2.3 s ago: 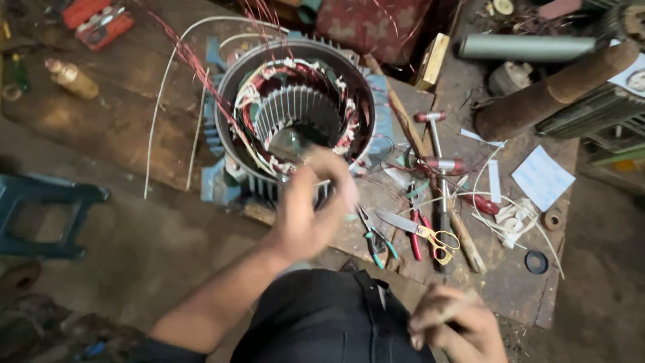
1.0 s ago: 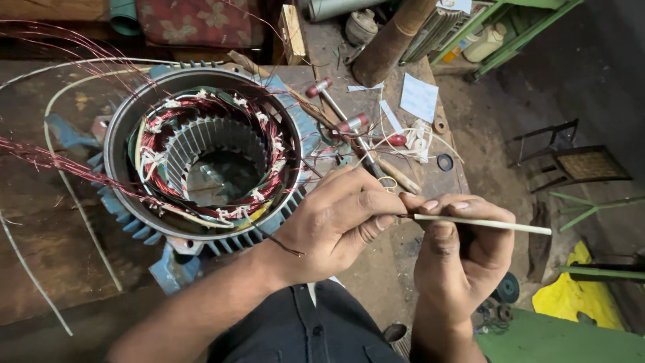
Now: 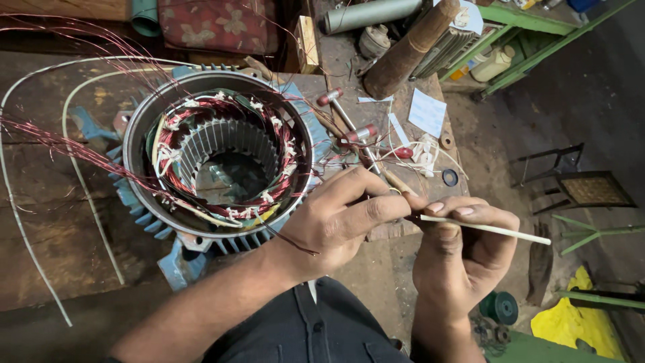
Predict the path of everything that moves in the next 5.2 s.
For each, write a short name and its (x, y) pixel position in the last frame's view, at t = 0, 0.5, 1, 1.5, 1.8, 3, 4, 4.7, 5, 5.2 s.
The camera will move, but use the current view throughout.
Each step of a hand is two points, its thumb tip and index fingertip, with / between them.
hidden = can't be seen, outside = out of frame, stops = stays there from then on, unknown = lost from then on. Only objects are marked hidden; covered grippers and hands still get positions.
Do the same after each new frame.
gold-handled scissors: (394, 192) (394, 192) (394, 192) (394, 192) (394, 192) (367, 195) (274, 281) (120, 306) (110, 314) (111, 312)
short white sleeve piece: (485, 229) (474, 235) (475, 230) (446, 174) (340, 146) hidden (286, 140) stops
long white sleeve tubing: (71, 153) (71, 153) (71, 153) (71, 153) (71, 153) (71, 153) (52, 210) (65, 211) (76, 207) (88, 190)
copper lead wire: (413, 217) (410, 218) (414, 215) (380, 176) hidden hidden hidden hidden hidden hidden
left hand: (392, 220)/(417, 203) (393, 222)/(413, 205) (399, 219)/(412, 205) (322, 168)/(336, 146) (313, 167)/(330, 131) (351, 247)/(346, 234) (101, 278)/(71, 278) (17, 344)/(3, 343) (7, 349)/outside outside
right hand: (446, 225)/(461, 222) (440, 228)/(454, 225) (440, 220)/(456, 220) (392, 182)/(401, 173) (325, 158)/(335, 140) (399, 201)/(388, 185) (273, 307)/(283, 299) (79, 353)/(113, 349) outside/(102, 357) (51, 362)/(91, 356)

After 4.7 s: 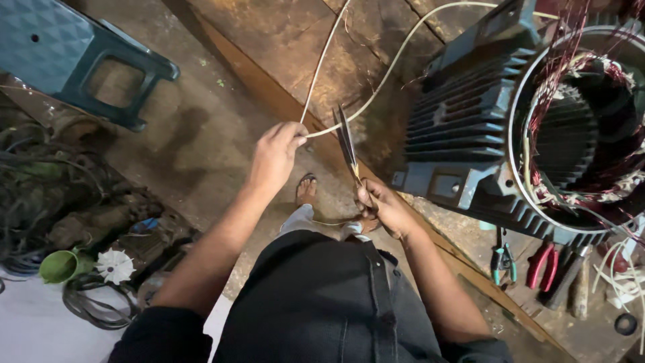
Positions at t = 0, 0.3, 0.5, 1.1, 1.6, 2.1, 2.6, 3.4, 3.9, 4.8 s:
gold-handled scissors: (352, 161) (344, 160) (347, 159) (390, 113) stops
short white sleeve piece: hidden hidden (315, 131) (468, 246) outside outside outside hidden hidden hidden
left hand: (312, 129)/(310, 121) (310, 127)/(309, 118) (309, 122)/(306, 114) (391, 206)/(395, 204) outside outside outside (572, 235)/(606, 210) (590, 211)/(588, 199) (492, 273)/(490, 260)
right hand: (340, 174)/(343, 189) (331, 172)/(338, 188) (329, 163)/(336, 181) (406, 228)/(404, 209) outside outside outside (548, 267)/(576, 273) (607, 265)/(627, 253) (567, 219)/(571, 199)

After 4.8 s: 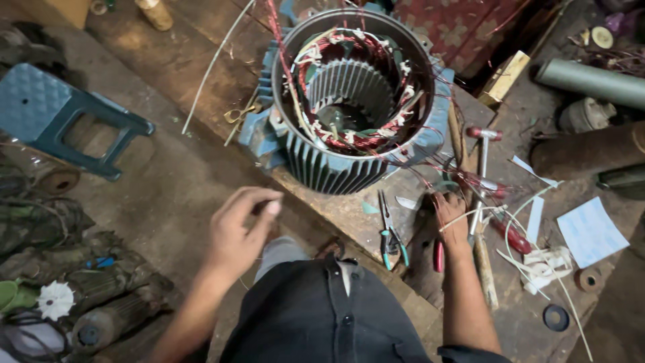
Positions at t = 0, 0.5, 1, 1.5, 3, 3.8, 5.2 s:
small dark scraping knife: (413, 205) (427, 206) (414, 266) (401, 243) hidden (298, 223) (291, 214)
copper lead wire: hidden hidden hidden (348, 175) (293, 215) (287, 225) (281, 204)
left hand: (274, 205)/(274, 195) (313, 191)/(315, 183) (323, 132)/(319, 114) (326, 156)/(334, 142) (277, 232)/(280, 235) (285, 245)/(285, 238) (258, 248)/(263, 218)
right hand: (428, 192)/(426, 173) (408, 203)/(420, 177) (402, 267)/(410, 246) (362, 200)/(371, 195) (314, 229)/(323, 222) (302, 235)/(313, 230) (302, 228)/(308, 221)

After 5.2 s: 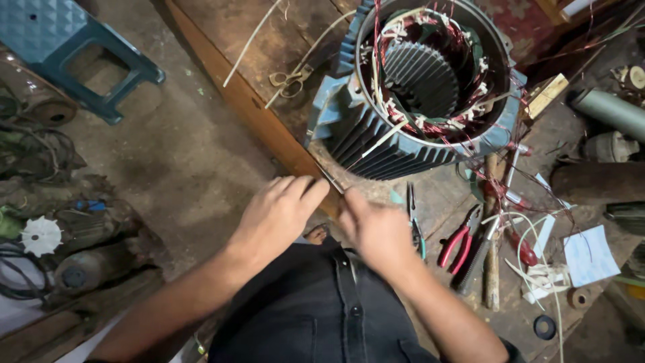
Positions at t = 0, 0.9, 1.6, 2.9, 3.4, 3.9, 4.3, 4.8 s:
small dark scraping knife: (338, 188) (349, 191) (365, 174) (365, 166) (355, 173) (340, 188) (366, 160) (362, 178)
left hand: (311, 214)/(323, 184) (313, 210)/(324, 181) (320, 204)/(329, 180) (317, 214)/(324, 191) (319, 208)/(329, 182) (326, 201)/(329, 193) (314, 207)/(327, 184) (331, 191)/(326, 186)
right hand: (352, 202)/(359, 196) (360, 197)/(369, 195) (366, 204)/(372, 199) (357, 195)/(364, 191) (356, 192)/(370, 193) (347, 204)/(350, 195) (358, 190)/(369, 190) (359, 196)/(367, 199)

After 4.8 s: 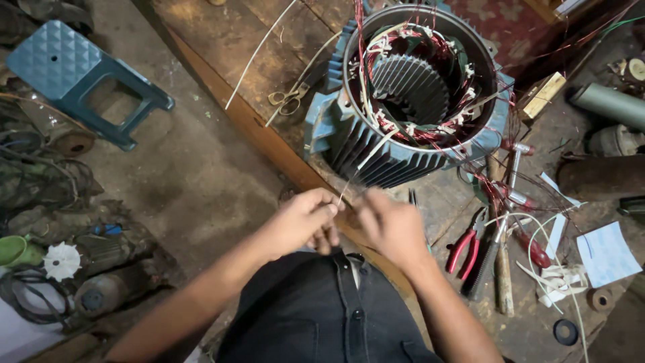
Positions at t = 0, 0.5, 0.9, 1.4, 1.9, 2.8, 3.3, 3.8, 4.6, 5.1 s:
small dark scraping knife: (360, 188) (342, 191) (343, 188) (357, 165) (346, 187) (342, 194) (360, 169) (360, 171) (340, 193) (346, 188)
copper lead wire: (344, 192) (335, 182) (340, 179) (335, 181) (339, 197) (337, 193) (336, 179) stops
left hand: (330, 201)/(325, 197) (309, 208)/(321, 190) (320, 224)/(322, 194) (307, 209)/(326, 191) (329, 212)/(333, 210) (326, 209)/(330, 203) (304, 206)/(320, 188) (328, 234)/(320, 205) (314, 213)/(322, 193) (318, 220)/(317, 203)
right hand: (358, 205)/(366, 207) (351, 203)/(354, 199) (345, 202)/(354, 197) (348, 196)/(359, 191) (352, 205)/(360, 200) (349, 212)/(356, 200) (351, 196)/(361, 195) (353, 200)/(362, 197) (346, 202)/(353, 195) (349, 202)/(361, 200)

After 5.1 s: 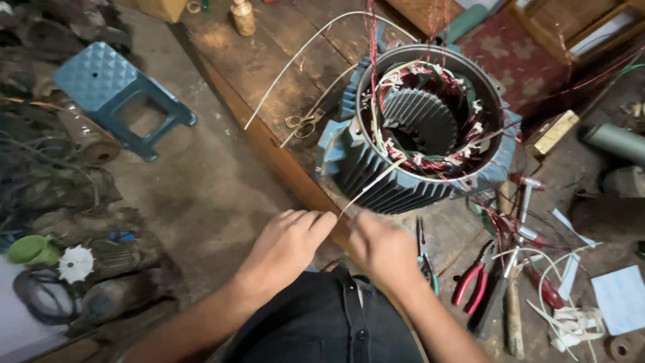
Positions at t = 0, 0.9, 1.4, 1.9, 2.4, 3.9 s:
small dark scraping knife: (353, 213) (366, 196) (370, 202) (412, 183) (405, 196) (355, 224)
copper lead wire: (346, 208) (346, 207) (349, 213) (364, 188) (380, 182) (356, 208)
left hand: (324, 243)/(324, 226) (331, 259)/(331, 220) (329, 234)/(333, 227) (357, 193)/(351, 178) (373, 197)/(378, 176) (334, 227)/(332, 225)
right hand: (355, 227)/(367, 226) (359, 220)/(367, 219) (356, 219)/(367, 225) (395, 190)/(393, 182) (384, 188)/(390, 181) (365, 225)/(369, 220)

